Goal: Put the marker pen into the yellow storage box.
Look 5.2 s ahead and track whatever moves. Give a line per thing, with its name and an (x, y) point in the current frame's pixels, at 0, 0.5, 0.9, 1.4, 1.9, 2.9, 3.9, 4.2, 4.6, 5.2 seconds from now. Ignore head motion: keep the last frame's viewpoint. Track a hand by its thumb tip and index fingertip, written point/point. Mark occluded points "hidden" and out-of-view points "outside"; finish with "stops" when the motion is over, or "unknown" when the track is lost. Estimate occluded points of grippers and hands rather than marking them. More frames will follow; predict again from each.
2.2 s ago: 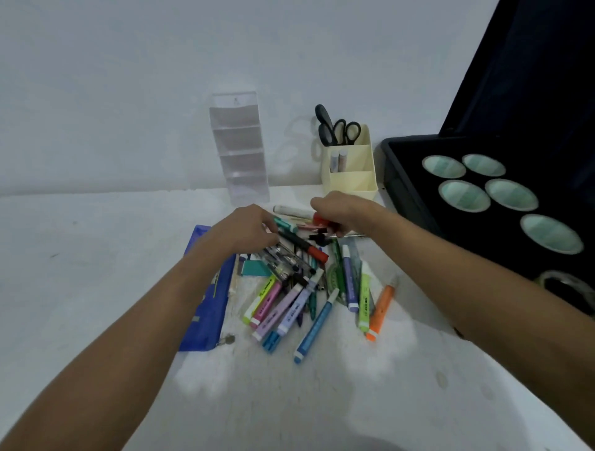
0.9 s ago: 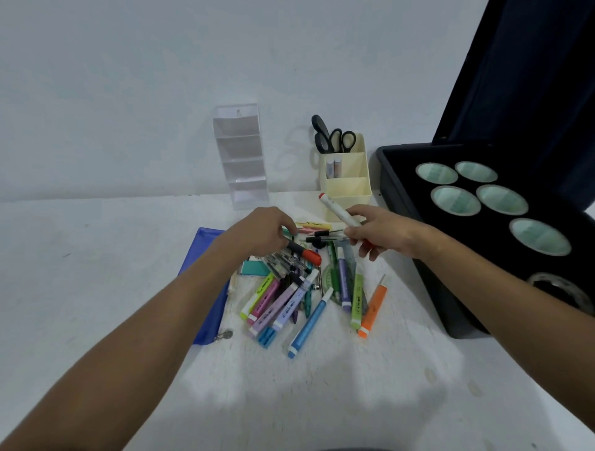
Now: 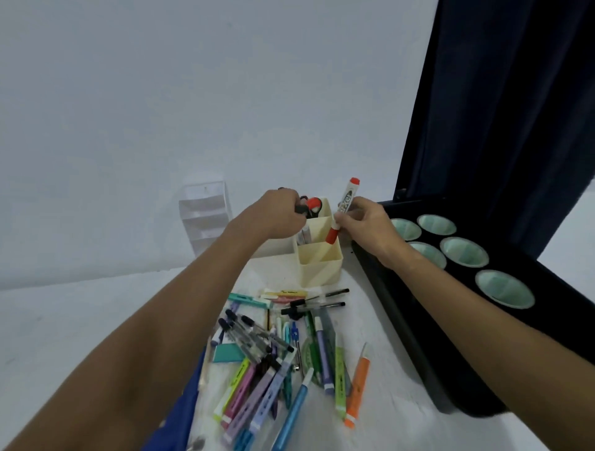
white marker with red cap: (343, 210) (331, 222) (323, 230) stops
black marker with red cap: (308, 206) (320, 216) (313, 226) (314, 234) stops
clear pen with black cap: (316, 308) (316, 308) (316, 308) (316, 308) (319, 306) (294, 246) (310, 244) (296, 242) (298, 245) (313, 239)
clear pen with black cap: (320, 298) (320, 298) (320, 298) (320, 298) (325, 297) (337, 238) (336, 234) (333, 237) (332, 240) (324, 244)
left hand: (298, 216)/(298, 212) (309, 221)/(312, 217) (311, 224)/(308, 220) (307, 230)/(307, 228) (307, 310)/(310, 306) (283, 245)/(286, 242) (297, 219)/(290, 202) (290, 212)/(290, 185) (294, 251)/(296, 242) (302, 252)/(307, 250)
right hand: (336, 214)/(336, 210) (328, 230)/(328, 229) (323, 228)/(326, 217) (326, 256)/(323, 250) (341, 293)/(333, 285) (342, 229)/(343, 225) (337, 230)/(338, 227) (339, 229)/(340, 225) (338, 232)/(339, 231) (326, 249)/(321, 238)

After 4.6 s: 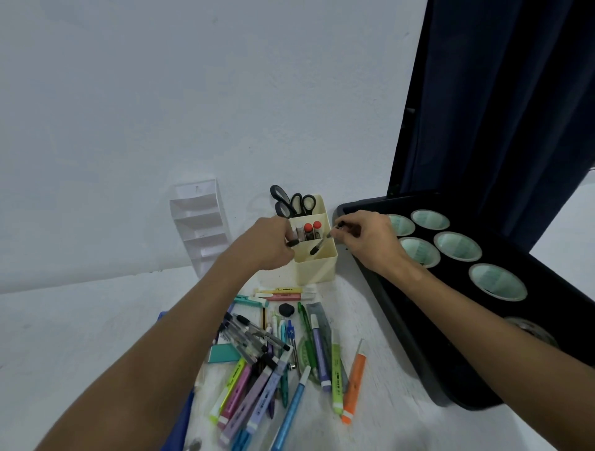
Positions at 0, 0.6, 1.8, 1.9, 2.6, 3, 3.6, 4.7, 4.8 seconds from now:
clear pen with black cap: (292, 243) (308, 237) (295, 254) stops
clear pen with black cap: (326, 237) (319, 241) (303, 254) stops
clear pen with black cap: (242, 332) (242, 332) (242, 332) (242, 332) (260, 339) (274, 223) (312, 240) (297, 237) (298, 239)
clear pen with black cap: (262, 333) (262, 333) (262, 333) (262, 333) (287, 317) (316, 244) (325, 249) (308, 248) (299, 253)
left hand: (289, 249)/(290, 240) (297, 250)/(302, 248) (254, 285)/(261, 276) (239, 303)/(248, 295) (258, 344)/(266, 340) (286, 218)/(285, 210) (318, 243)/(314, 238) (283, 253)/(290, 231) (267, 258)/(277, 240)
right hand: (332, 229)/(333, 228) (321, 247)/(316, 235) (280, 274)/(276, 260) (270, 306)/(266, 295) (292, 317)/(291, 323) (337, 228)/(332, 238) (335, 238)/(335, 251) (309, 241)/(298, 236) (297, 250)/(288, 247)

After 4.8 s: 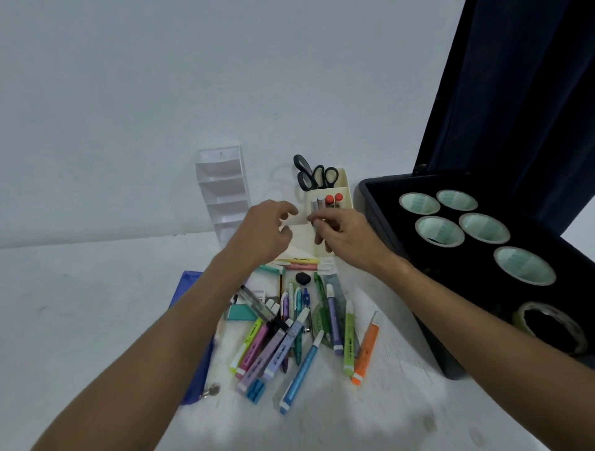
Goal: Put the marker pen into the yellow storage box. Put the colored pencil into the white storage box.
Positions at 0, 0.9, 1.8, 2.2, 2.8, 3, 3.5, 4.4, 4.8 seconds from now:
clear pen with black cap: (318, 210) (325, 226) stops
clear pen with black cap: (318, 223) (331, 225) stops
clear pen with black cap: hidden (244, 294) (323, 164) (335, 174) (338, 204) (339, 207) (332, 222) stops
clear pen with black cap: (260, 306) (267, 300) (388, 174) (376, 161) (357, 203) (349, 210) (343, 222) stops
pale yellow highlighter: (299, 261) (299, 261) (299, 261) (299, 261) (299, 261) (299, 261) (299, 261) (299, 261) (278, 262)
left hand: (286, 226)/(296, 209) (226, 292)/(229, 289) (332, 162)/(331, 181) (339, 182)/(343, 184) (343, 211)/(336, 216) (343, 216)/(337, 218) (338, 226)/(340, 207) (253, 250)/(261, 234) (257, 266)/(267, 255)
right hand: (317, 219)/(307, 216) (289, 298)/(288, 302) (391, 193)/(372, 205) (372, 185)/(360, 185) (351, 217)/(350, 216) (348, 221)/(350, 226) (351, 224)/(348, 215) (292, 255)/(285, 250) (290, 269)/(284, 261)

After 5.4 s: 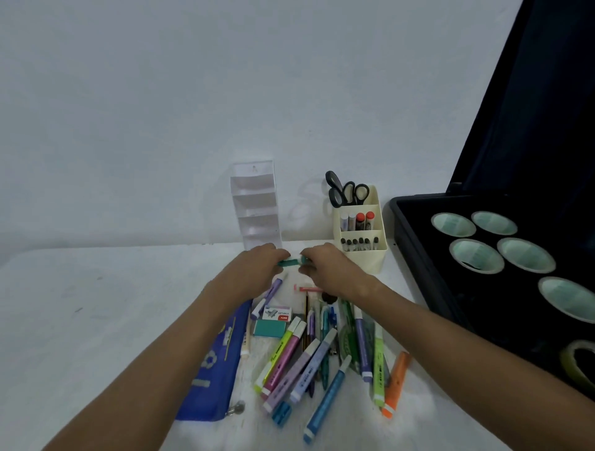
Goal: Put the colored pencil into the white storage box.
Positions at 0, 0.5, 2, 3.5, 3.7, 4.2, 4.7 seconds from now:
teal highlighter: (291, 262) (235, 194) (229, 187) (233, 191) stops
pale yellow highlighter: (296, 241) (286, 205) (240, 188) stops
purple highlighter: (268, 296) (268, 296) (268, 296) (269, 271) (261, 222) (247, 165) (249, 187)
coral pink highlighter: (310, 289) (310, 289) (310, 289) (311, 269) (302, 231) (271, 175) (263, 184)
left hand: (279, 264)/(285, 259) (234, 214)/(226, 200) (232, 190)/(235, 184) (276, 252)/(276, 226) (260, 205)/(262, 186) (242, 154)/(249, 143) (250, 189)/(253, 189)
right hand: (301, 263)/(304, 261) (285, 221)/(290, 202) (252, 189)/(251, 199) (336, 265)/(329, 265) (309, 209)/(309, 220) (275, 153)/(276, 177) (261, 183)/(272, 198)

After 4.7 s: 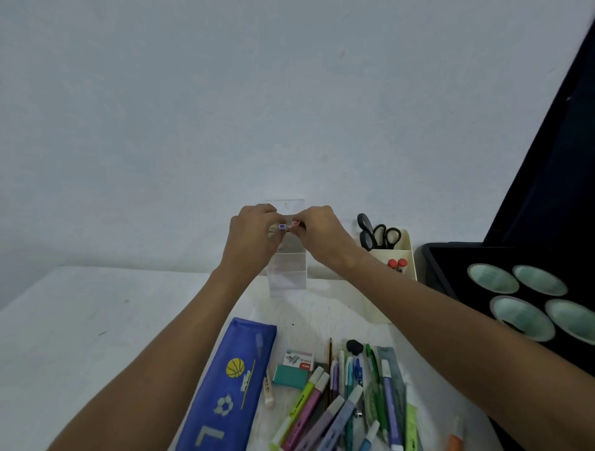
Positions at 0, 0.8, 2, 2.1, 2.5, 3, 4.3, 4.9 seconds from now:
neon yellow highlighter: (297, 408) (297, 408) (274, 290) (267, 259) (264, 243) (267, 250) stops
magenta highlighter: (305, 413) (305, 413) (303, 304) (305, 263) (288, 250) (278, 249) stops
pale beige highlighter: (268, 388) (268, 388) (268, 388) (268, 388) (268, 388) (268, 388) hidden (267, 337)
mauve highlighter: (321, 424) (321, 424) (321, 424) (321, 424) (321, 424) (321, 424) (313, 448) (321, 375)
left hand: (282, 229)/(285, 229) (317, 343)/(319, 328) (283, 261)/(272, 261) (275, 236)/(263, 237) (273, 240)/(263, 241) (265, 249)/(265, 252) (255, 402)/(278, 373) (271, 313)/(279, 300)
right hand: (294, 224)/(304, 239) (356, 351)/(343, 338) (315, 282)/(323, 273) (314, 252)/(322, 249) (289, 251)/(289, 249) (278, 249)/(278, 247) (327, 424)/(325, 407) (323, 354)/(321, 348)

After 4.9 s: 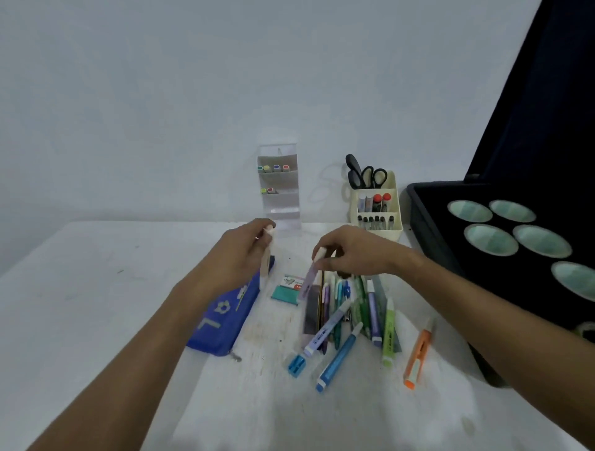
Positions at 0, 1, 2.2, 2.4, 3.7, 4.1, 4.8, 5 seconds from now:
pale beige highlighter: (266, 253) (281, 182) (278, 189) stops
mauve highlighter: (311, 274) (295, 181) (285, 188) stops
lavender blue highlighter: (328, 327) (328, 327) (328, 327) (328, 327) (298, 245) (268, 189) (270, 207) (269, 207)
blue highlighter: (339, 357) (339, 357) (339, 357) (339, 357) (328, 254) (289, 189) (277, 202) (276, 204)
left hand: (268, 231)/(275, 224) (274, 185)/(281, 186) (290, 216)/(296, 209) (327, 263)/(331, 261) (303, 223)/(298, 223) (267, 188)/(266, 183) (266, 208)/(271, 203) (264, 213)/(268, 197)
right hand: (313, 263)/(313, 262) (299, 182)/(297, 174) (321, 235)/(315, 227) (363, 268)/(357, 262) (340, 234)/(337, 228) (298, 186)/(295, 182) (277, 204)/(274, 202) (278, 208)/(274, 202)

